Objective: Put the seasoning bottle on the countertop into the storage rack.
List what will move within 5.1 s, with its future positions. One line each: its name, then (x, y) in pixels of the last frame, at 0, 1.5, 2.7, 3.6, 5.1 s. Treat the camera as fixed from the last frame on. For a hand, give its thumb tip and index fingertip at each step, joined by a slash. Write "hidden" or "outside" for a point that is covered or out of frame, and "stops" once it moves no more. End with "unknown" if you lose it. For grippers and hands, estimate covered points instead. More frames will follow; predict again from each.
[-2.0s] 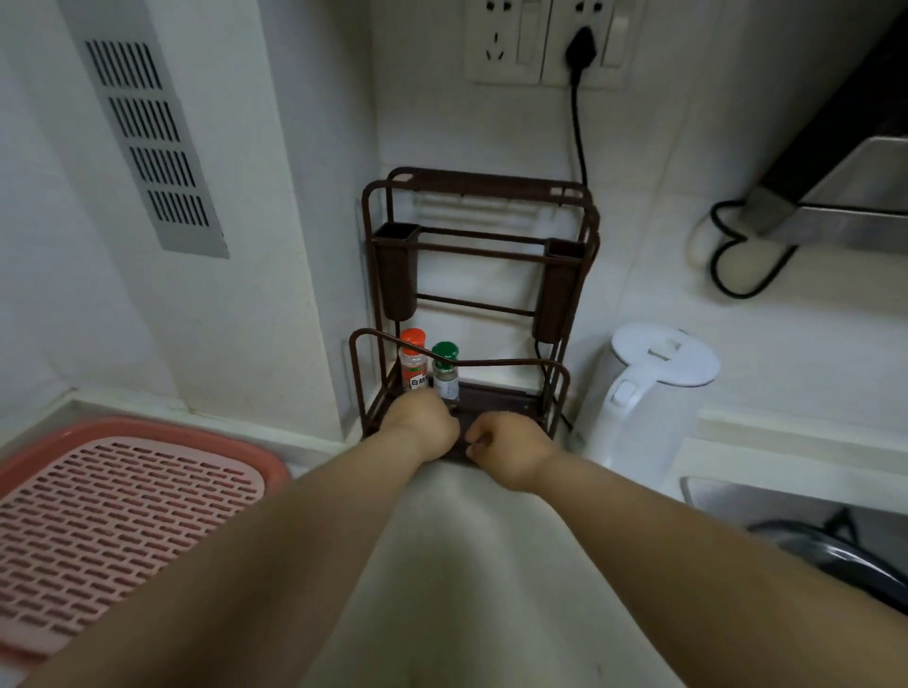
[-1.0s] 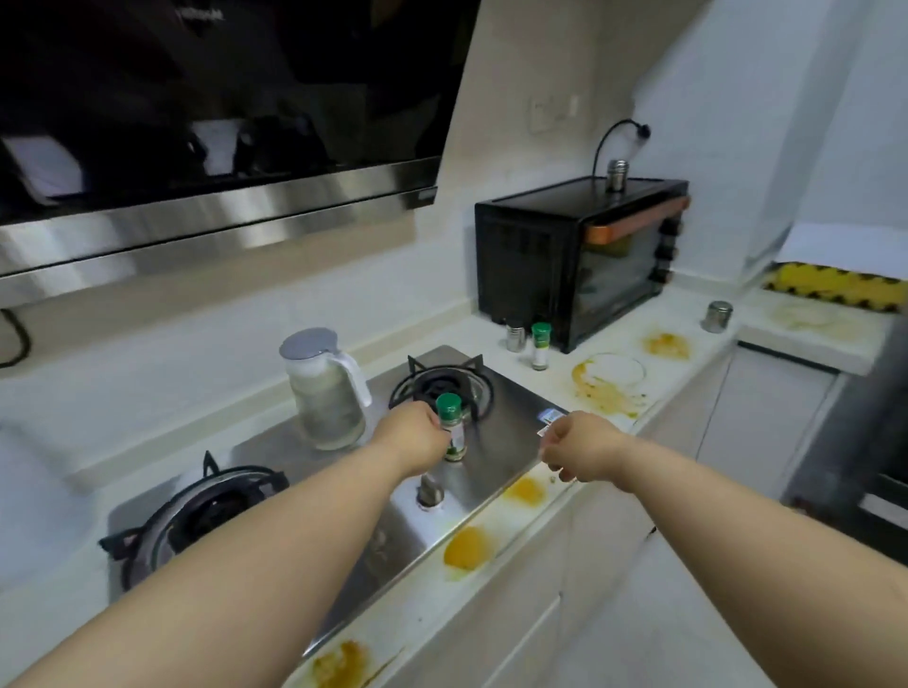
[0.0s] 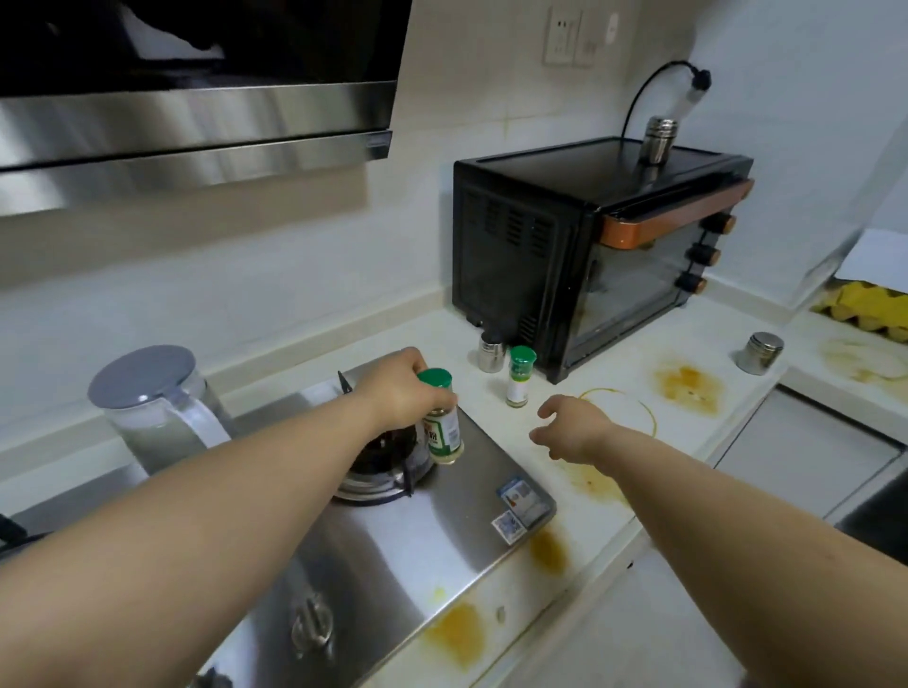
green-capped spice bottle with green label: (441, 416) (405, 421) hidden outside hidden
green-capped spice bottle with white label: (519, 376) (474, 364) outside outside outside
left hand: (456, 397)/(429, 383) (414, 400)/(375, 387) unknown
right hand: (533, 430)/(546, 417) (458, 371)/(467, 372) outside outside outside

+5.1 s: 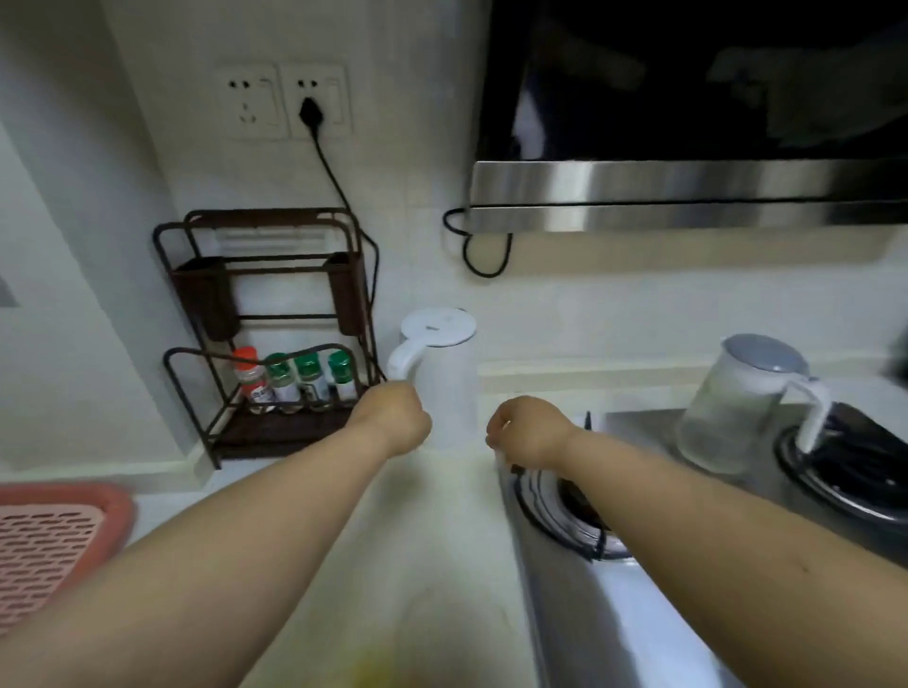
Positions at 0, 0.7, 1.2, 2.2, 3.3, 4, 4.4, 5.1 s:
left hand: (418, 415)/(414, 417) outside outside outside outside outside outside outside
right hand: (496, 431)/(504, 446) outside outside outside outside outside outside outside/(669, 672)

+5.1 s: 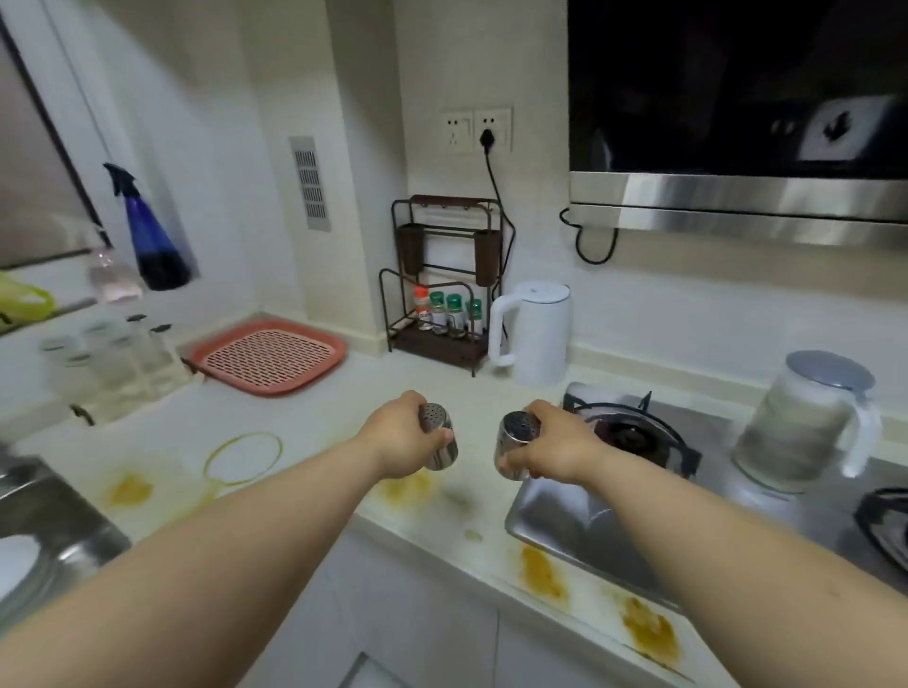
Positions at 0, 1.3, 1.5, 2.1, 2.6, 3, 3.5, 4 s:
steel shaker with perforated lid: (516, 443) (428, 312) (428, 318) (428, 326) stops
small steel shaker: (437, 434) (404, 306) (414, 312) (408, 316) (404, 320) stops
left hand: (449, 427)/(427, 409) (405, 307)/(401, 297) (409, 313)/(407, 298) (405, 325)/(406, 310) (401, 327)/(404, 311) (404, 317)/(405, 313) (557, 315)/(547, 326) outside
right hand: (502, 466)/(517, 435) (416, 318)/(434, 305) (416, 324)/(434, 311) (416, 332)/(435, 322) (418, 326)/(433, 323) (433, 318)/(438, 314) (588, 324)/(589, 320) outside

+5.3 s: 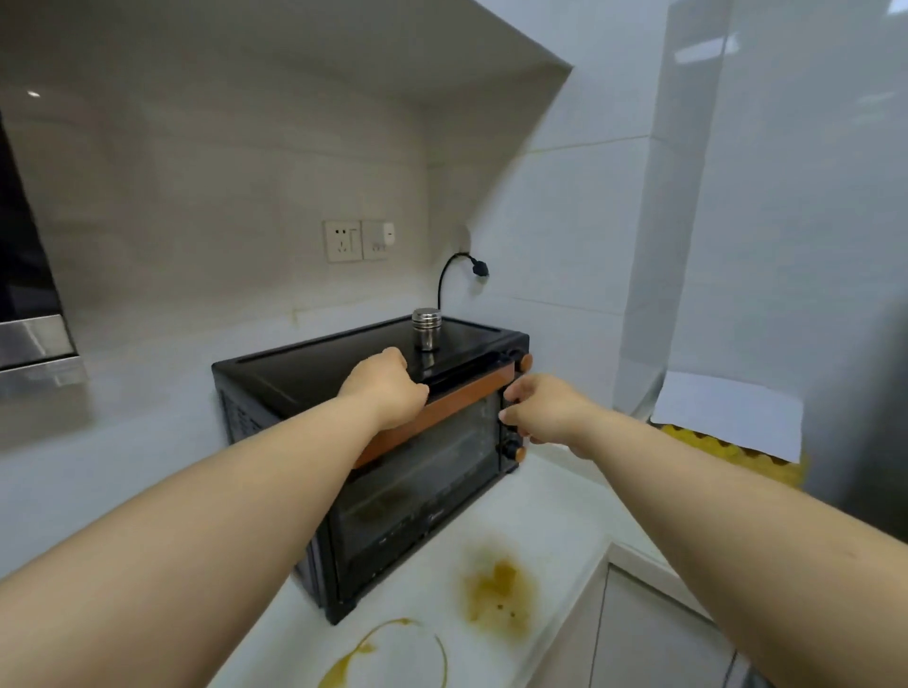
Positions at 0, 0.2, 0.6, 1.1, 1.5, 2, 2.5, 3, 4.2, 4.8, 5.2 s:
tall steel shaker with ribbed lid: (426, 329) (426, 329) (427, 325) (413, 327) (314, 357) hidden hidden hidden hidden hidden hidden
left hand: (423, 381)/(402, 360) (432, 349)/(395, 325) (448, 319)/(411, 299) (435, 314)/(406, 304) (345, 343)/(306, 332) unknown
right hand: (501, 411)/(504, 399) (482, 373)/(489, 351) (458, 344)/(462, 319) (436, 352)/(431, 320) (337, 390)/(322, 363) unknown

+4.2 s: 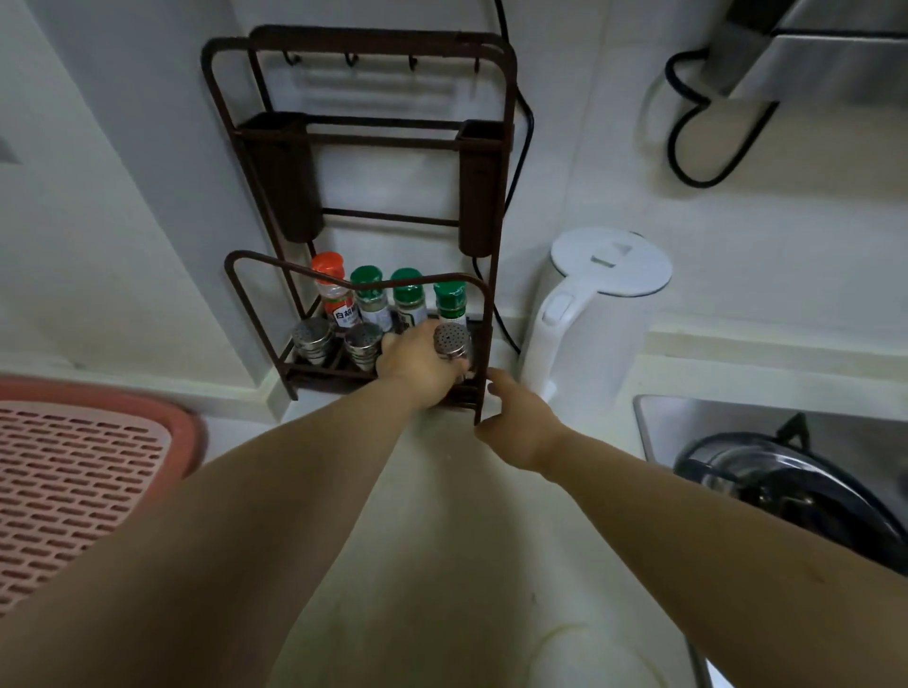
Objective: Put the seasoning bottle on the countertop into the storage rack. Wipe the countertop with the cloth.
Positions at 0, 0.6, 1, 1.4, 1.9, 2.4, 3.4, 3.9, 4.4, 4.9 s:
left hand: (470, 360)/(445, 328) (464, 362)/(435, 323) (431, 379)/(424, 349) (420, 516)/(426, 497) unknown
right hand: (482, 423)/(483, 365) (480, 426)/(476, 374) (512, 431)/(511, 375) (535, 575)/(507, 471) unknown

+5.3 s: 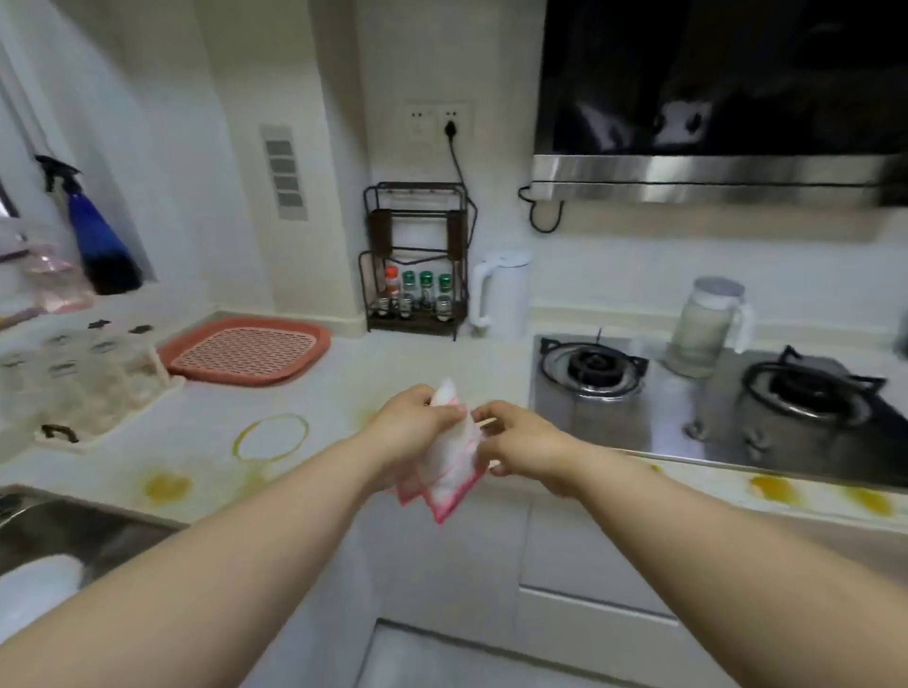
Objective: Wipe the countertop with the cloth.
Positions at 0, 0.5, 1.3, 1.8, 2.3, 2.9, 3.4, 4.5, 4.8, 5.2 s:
white cloth with pink trim: (443, 457) outside outside outside outside outside outside outside outside outside
left hand: (460, 409)/(455, 413) outside outside outside outside outside outside outside outside outside
right hand: (479, 458)/(464, 426) outside outside outside outside outside outside outside outside outside

